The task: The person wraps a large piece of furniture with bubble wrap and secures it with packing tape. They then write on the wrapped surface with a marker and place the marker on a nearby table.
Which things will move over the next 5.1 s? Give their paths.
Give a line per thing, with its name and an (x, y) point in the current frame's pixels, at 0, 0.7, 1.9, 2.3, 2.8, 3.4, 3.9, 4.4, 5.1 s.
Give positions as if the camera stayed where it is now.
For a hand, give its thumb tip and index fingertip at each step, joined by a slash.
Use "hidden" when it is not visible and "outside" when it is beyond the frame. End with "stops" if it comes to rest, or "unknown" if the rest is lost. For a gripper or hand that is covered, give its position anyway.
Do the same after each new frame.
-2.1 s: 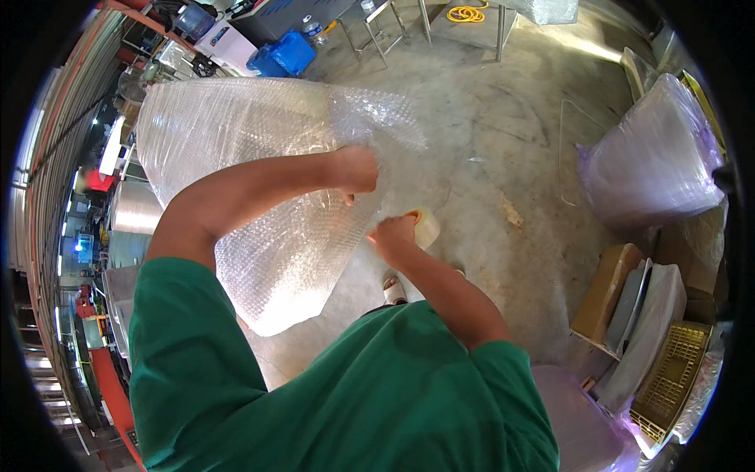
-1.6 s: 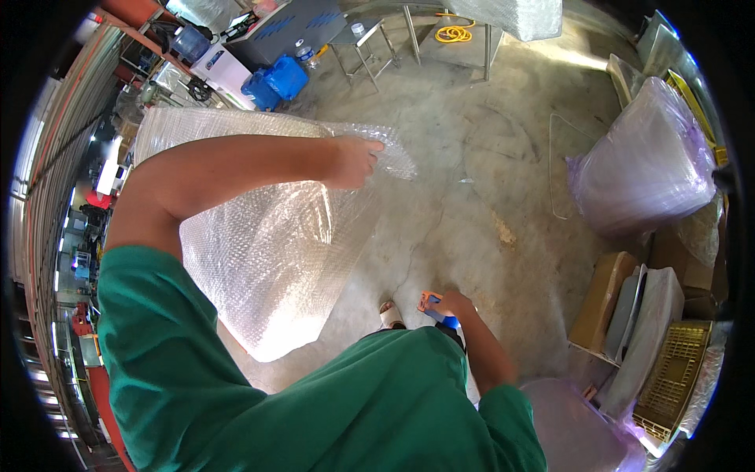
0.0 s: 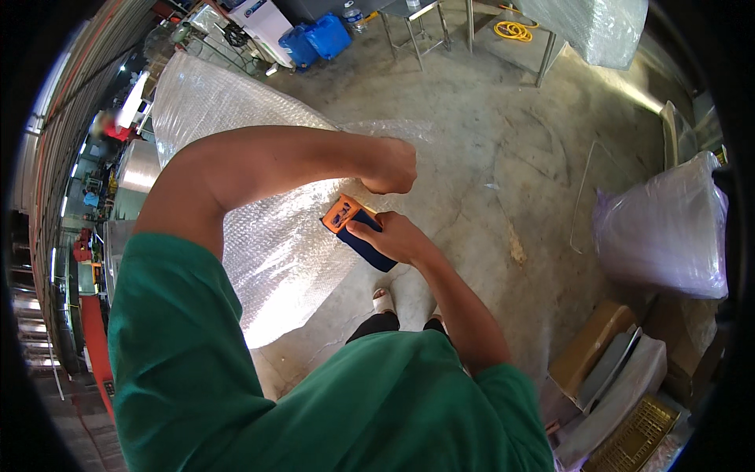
orange and blue tape dispenser: (357, 231) (363, 243) (335, 248) (357, 236) (386, 247) (389, 238) (394, 243) (397, 260) (421, 226)
left hand: (380, 178)/(381, 176) (370, 180)/(373, 179) (384, 177)/(389, 175) (395, 177)/(405, 174) (397, 176)/(404, 173) (377, 176)/(375, 174) (347, 248)/(364, 223) (348, 243)/(368, 222) (361, 242)/(375, 219)
right hand: (348, 227)/(365, 236) (357, 254)/(377, 247) (324, 251)/(361, 253) (332, 223)/(384, 241) (367, 236)/(396, 252) (382, 234)/(396, 238) (386, 236)/(404, 247) (406, 237)/(389, 249) (391, 231)/(400, 223)

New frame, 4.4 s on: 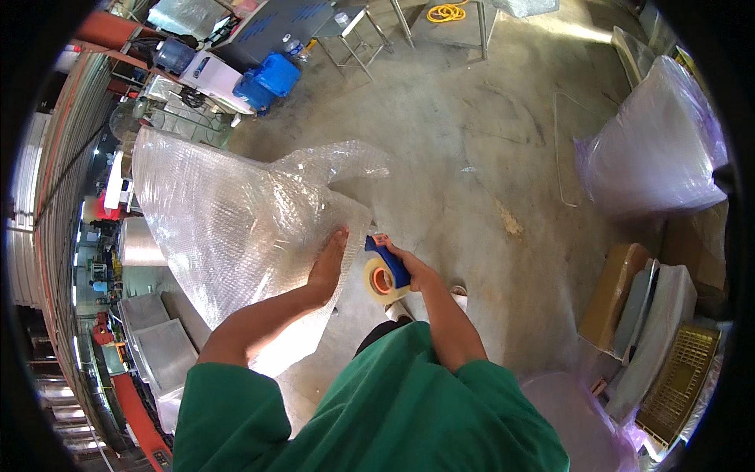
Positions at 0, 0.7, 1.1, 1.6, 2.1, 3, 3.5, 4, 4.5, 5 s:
orange and blue tape dispenser: (385, 268) (399, 229) (424, 268) (406, 271) (373, 247) (342, 224) (335, 243) (360, 230) (377, 230) (387, 242)
left hand: (333, 263)/(346, 239) (346, 260)/(352, 235) (349, 266)/(354, 236) (381, 240)/(390, 244) (303, 208)/(307, 203) (255, 166)/(228, 150) (267, 191)/(237, 167) (288, 204)/(256, 185) (334, 234)/(338, 202) (339, 244)/(348, 217)
right hand: (386, 243)/(375, 259) (372, 242)/(379, 232) (407, 268)/(430, 261) (403, 278)/(413, 269) (369, 257)/(385, 245) (335, 225)/(355, 231) (328, 246)/(357, 246) (353, 231)/(371, 243) (364, 223)/(379, 237) (374, 244)/(394, 239)

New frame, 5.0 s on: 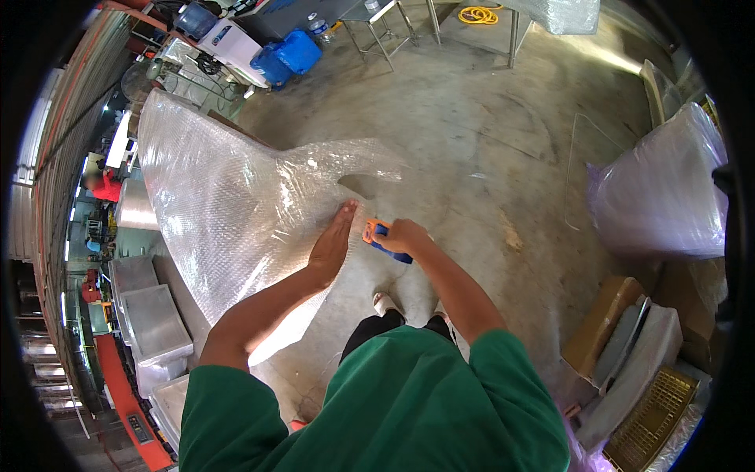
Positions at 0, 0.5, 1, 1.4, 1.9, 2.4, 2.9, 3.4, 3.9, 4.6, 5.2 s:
orange and blue tape dispenser: (387, 240) (432, 289) (496, 214) (409, 117) (181, 239) (225, 305) (219, 299) stops
left hand: (338, 236)/(352, 210) (364, 241)/(370, 218) (264, 232)/(233, 246) (259, 229)/(233, 252) (289, 200)/(268, 215) (362, 152)/(335, 207) (370, 205)/(364, 231) (367, 166)/(367, 206) (318, 153)/(325, 183) (347, 203)/(347, 212) (341, 189)/(338, 203)
right hand: (374, 239)/(395, 237) (418, 289)/(437, 278) (479, 211)/(498, 215) (394, 115)/(412, 118) (194, 226)/(180, 216) (252, 305)/(222, 310) (309, 153)/(329, 172) (335, 182)/(336, 195) (327, 157)/(330, 179) (352, 164)/(360, 188) (364, 207)/(382, 212)

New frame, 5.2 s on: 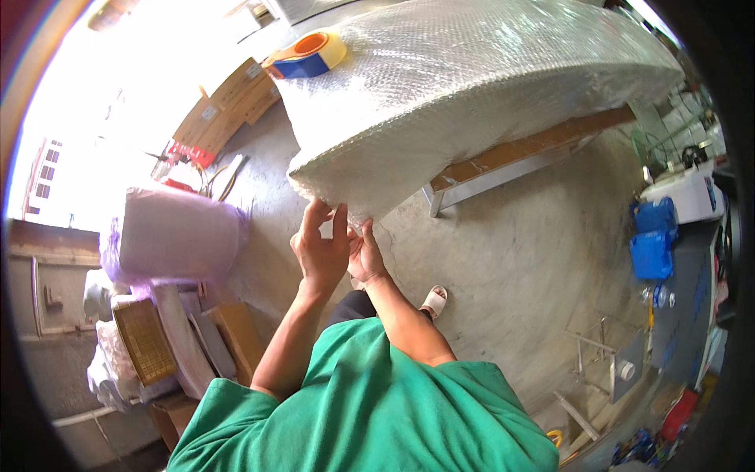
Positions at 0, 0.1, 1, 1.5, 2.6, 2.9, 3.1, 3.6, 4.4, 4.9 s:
orange and blue tape dispenser: (306, 57) (306, 57) (306, 57) (314, 58) (389, 225) (390, 226) (388, 235) (391, 239) (382, 299) (336, 298)
left hand: (344, 211)/(328, 202) (343, 213)/(326, 201) (379, 227)/(327, 177) (394, 235)/(354, 187) (349, 217)/(349, 200) (345, 217)/(345, 200) (343, 217)/(342, 196) (349, 227)/(373, 212) (370, 255)/(380, 236) (360, 279)/(363, 279)
right hand: (371, 218)/(352, 232) (372, 215)/(354, 231) (448, 260)/(446, 247) (320, 87)/(345, 58) (383, 228)/(382, 229) (383, 223)/(382, 229) (379, 234)/(384, 238) (378, 236)/(395, 241) (378, 297)/(378, 300) (326, 297)/(344, 296)

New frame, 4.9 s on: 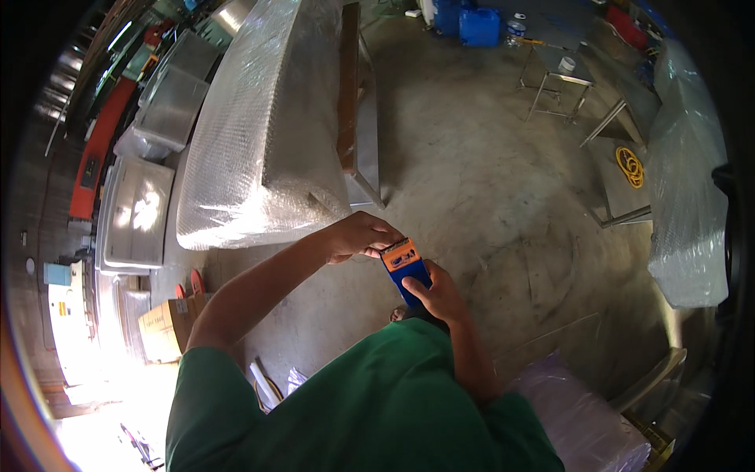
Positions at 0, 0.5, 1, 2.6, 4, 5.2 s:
orange and blue tape dispenser: (407, 271) (386, 236) (325, 256) (365, 274) (305, 249) (337, 288)
left hand: (396, 237)/(399, 240) (384, 180)/(379, 181) (323, 159)/(338, 138) (357, 238)/(362, 242) (306, 194)/(318, 173) (317, 258)/(333, 249)
right hand: (402, 280)/(411, 269) (385, 237)/(375, 249) (343, 238)/(322, 258) (360, 286)/(372, 264) (331, 237)/(309, 247) (331, 305)/(356, 286)

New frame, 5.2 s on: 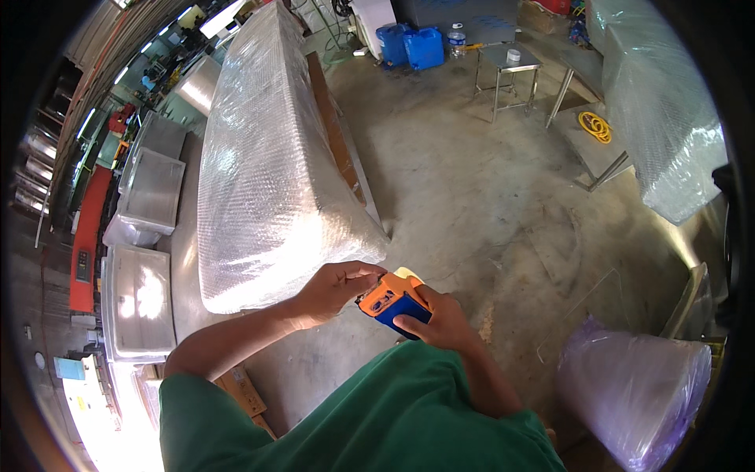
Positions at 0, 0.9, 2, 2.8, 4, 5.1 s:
orange and blue tape dispenser: (396, 302) (345, 282) (364, 329) (494, 279) (433, 286) (391, 290)
left hand: (373, 276)/(380, 269) (308, 164)/(329, 128) (336, 241)/(316, 188) (334, 273)/(320, 279) (407, 277)/(410, 272) (379, 278)/(378, 274)
right hand: (395, 321)/(408, 299) (361, 263)/(344, 292) (344, 329)/(370, 331) (493, 265)/(491, 285) (446, 303)/(439, 280) (386, 285)/(394, 295)

